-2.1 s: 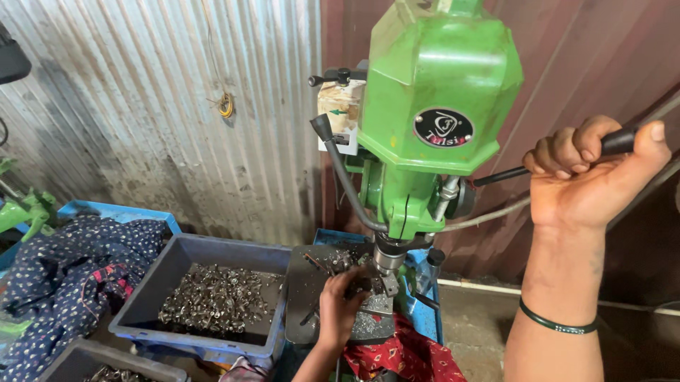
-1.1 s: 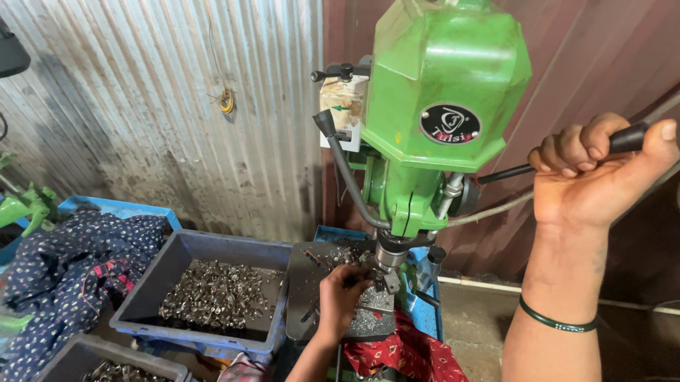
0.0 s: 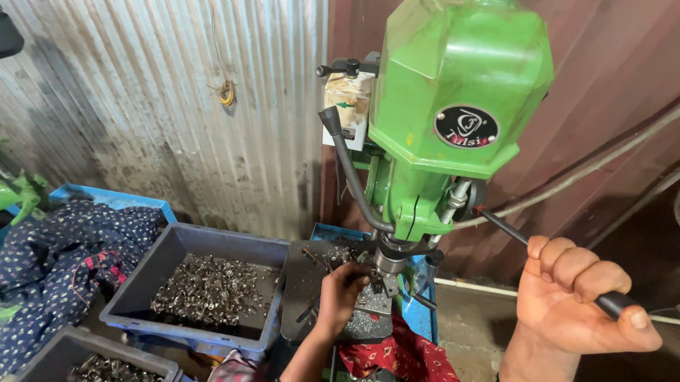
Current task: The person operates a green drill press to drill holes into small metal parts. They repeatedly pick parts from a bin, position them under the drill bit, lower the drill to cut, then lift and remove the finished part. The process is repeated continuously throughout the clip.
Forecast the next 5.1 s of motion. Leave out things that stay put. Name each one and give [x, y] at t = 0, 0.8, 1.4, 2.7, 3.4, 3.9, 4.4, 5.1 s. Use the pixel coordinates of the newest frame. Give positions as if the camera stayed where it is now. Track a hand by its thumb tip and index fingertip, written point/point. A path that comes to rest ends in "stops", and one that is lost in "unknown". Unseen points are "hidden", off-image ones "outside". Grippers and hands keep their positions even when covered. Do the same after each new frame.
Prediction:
black drill press feed lever: [552, 258] [583, 147] [554, 261] [580, 220] [570, 242] [572, 160] [570, 161] [565, 170]
small metal part: [375, 279] [375, 275] [373, 274] [372, 275] [369, 274] [216, 260] hidden hidden
left hand: [368, 278]/[368, 269] [365, 273]/[364, 274] [365, 269]/[365, 274] [370, 282]/[365, 270] [361, 280]/[355, 265] [291, 254]/[281, 236] [352, 260]/[355, 249] [323, 326]/[322, 305]
right hand: [642, 314]/[584, 299] outside/[618, 152] [656, 323]/[584, 302] outside/[613, 253] outside/[605, 276] [668, 127]/[618, 161] [666, 130]/[612, 166] [631, 143]/[615, 179]

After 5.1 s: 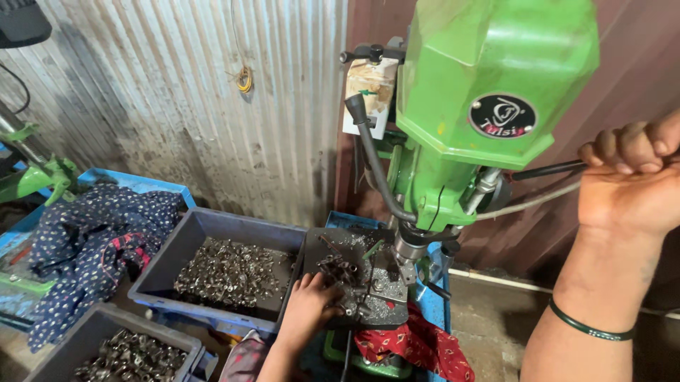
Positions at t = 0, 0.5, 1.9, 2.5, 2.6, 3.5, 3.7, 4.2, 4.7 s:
black drill press feed lever: [599, 161] [608, 159] [610, 144] [580, 261] [581, 258] [609, 137] [610, 138] [585, 254] [590, 246]
small metal part: [338, 302] [390, 268] [390, 269] [389, 268] [389, 268] [382, 267] [387, 268] stops
left hand: [340, 313]/[339, 292] [388, 273]/[381, 260] [384, 271]/[386, 263] [383, 266]/[385, 259] [383, 267]/[384, 260] [381, 270]/[377, 260] [384, 275]/[381, 267] [388, 269]/[382, 260] [387, 269]/[381, 258]
right hand: [676, 133]/[656, 171] outside/[664, 165] outside/[668, 143] [673, 307]/[615, 308] outside/[623, 304] outside/[668, 138] outside/[665, 142] outside/[619, 296] outside/[633, 284]

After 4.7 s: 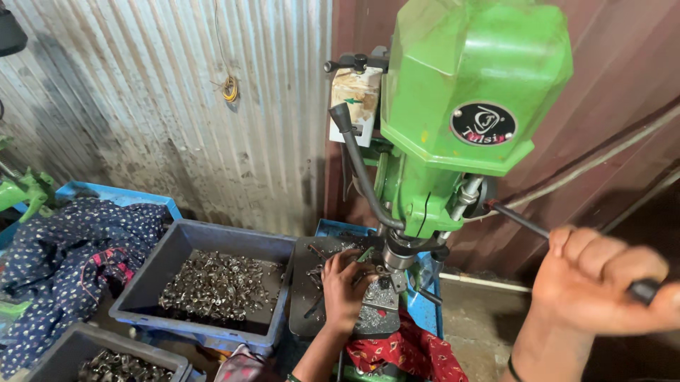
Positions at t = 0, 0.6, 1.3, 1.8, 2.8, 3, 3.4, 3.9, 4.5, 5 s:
black drill press feed lever: [572, 248] [583, 149] [580, 150] [583, 153] [563, 258] [562, 257] [587, 216] [584, 149] [587, 158] [567, 257]
small metal part: [378, 273] [268, 261] hidden hidden hidden hidden hidden hidden hidden hidden
small metal part: hidden hidden hidden [365, 274] [378, 272] [378, 272] [379, 271] [360, 268] [379, 274] [376, 269]
left hand: [376, 277]/[369, 266] [279, 259]/[267, 252] [352, 276]/[346, 271] [370, 272]/[371, 261] [383, 280]/[375, 265] [382, 280]/[375, 265] [379, 278]/[369, 268] [360, 270]/[359, 270] [377, 279]/[370, 269] [365, 269]/[359, 259]
right hand: outside/[613, 285] outside/[633, 151] outside/[626, 159] outside/[632, 165] [671, 301]/[605, 299] [659, 307]/[600, 305] outside/[637, 245] outside/[633, 152] outside/[646, 159] [674, 313]/[597, 298]

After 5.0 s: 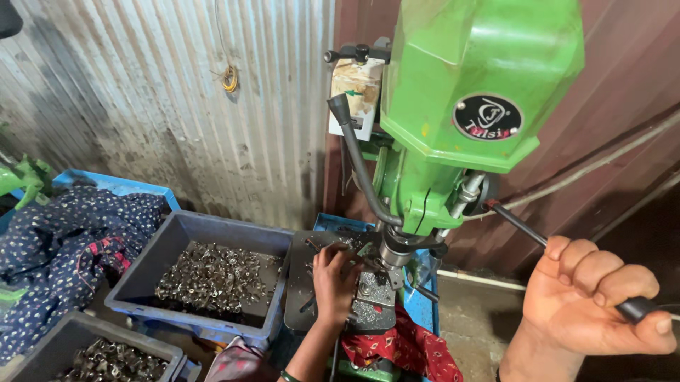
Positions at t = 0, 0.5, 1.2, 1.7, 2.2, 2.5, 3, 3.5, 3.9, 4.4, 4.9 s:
black drill press feed lever: [566, 258] [585, 136] [564, 255] [584, 151] [582, 153] [581, 154] [590, 155] [566, 256] [577, 241] [587, 138] [586, 138]
small metal part: [372, 265] [373, 266] [336, 263] hidden hidden hidden hidden hidden hidden hidden hidden
small metal part: hidden hidden hidden hidden [318, 275] [321, 272] [374, 273] [376, 269] [327, 264] [364, 269] [377, 269]
left hand: [361, 264]/[356, 254] [367, 267]/[364, 252] [346, 263]/[341, 249] [315, 251]/[306, 245] [324, 266]/[318, 247] [322, 262]/[321, 253] [373, 277]/[368, 270] [374, 270]/[367, 260] [336, 256]/[329, 245] [357, 267]/[359, 259] [372, 272]/[367, 266]
right hand: [675, 318]/[596, 300] outside/[648, 130] [672, 309]/[595, 294] outside/[638, 155] [673, 115]/[640, 151] outside/[639, 156] outside/[642, 158] [665, 316]/[595, 297] outside/[618, 268] outside/[628, 143] outside/[629, 144]

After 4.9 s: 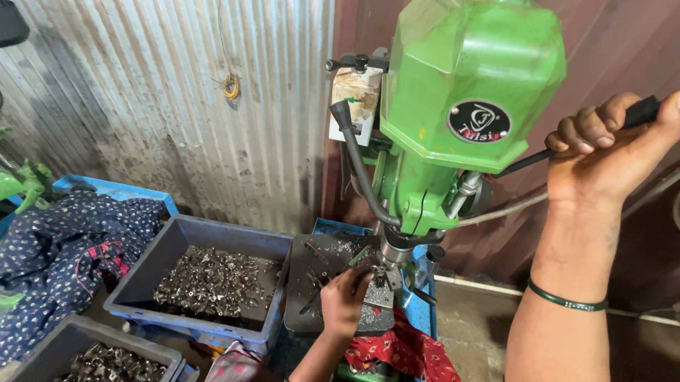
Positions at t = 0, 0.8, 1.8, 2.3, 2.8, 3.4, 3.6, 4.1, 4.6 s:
black drill press feed lever: [574, 143] [563, 260] [570, 165] [570, 166] [576, 166] [553, 259] [567, 241] [576, 151] [583, 184]
small metal part: hidden hidden [317, 282] [329, 268] [374, 270] [374, 273] [375, 271] [353, 273] [374, 273]
left hand: [371, 275]/[366, 270] [373, 273]/[371, 264] [319, 285]/[322, 259] [335, 266]/[330, 252] [378, 276]/[373, 261] [374, 279]/[370, 263] [369, 274]/[369, 265] [355, 274]/[352, 267] [367, 282]/[365, 270]
right hand: outside/[614, 149] [655, 314]/[588, 302] [633, 137]/[619, 174] [643, 144]/[620, 167] [670, 149]/[624, 171] [646, 311]/[583, 304] outside/[610, 276] outside/[622, 163] outside/[629, 206]

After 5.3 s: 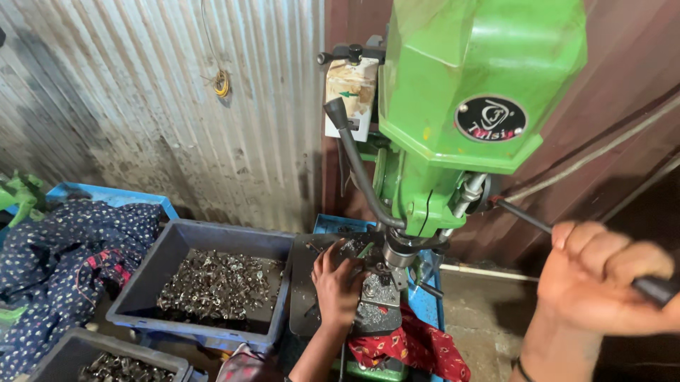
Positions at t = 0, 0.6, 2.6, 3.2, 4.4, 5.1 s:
black drill press feed lever: [579, 246] [597, 131] [577, 144] [581, 144] [574, 259] [591, 136]
small metal part: hidden hidden [322, 291] [364, 279] [380, 271] [376, 267]
left hand: [368, 276]/[361, 263] [371, 276]/[363, 266] [330, 291]/[331, 274] [367, 285]/[361, 273] [385, 271]/[359, 249] [368, 261]/[362, 262]
right hand: outside/[614, 283] outside/[656, 128] [635, 105]/[629, 135] [650, 109]/[641, 142] outside/[618, 304] outside/[645, 133]

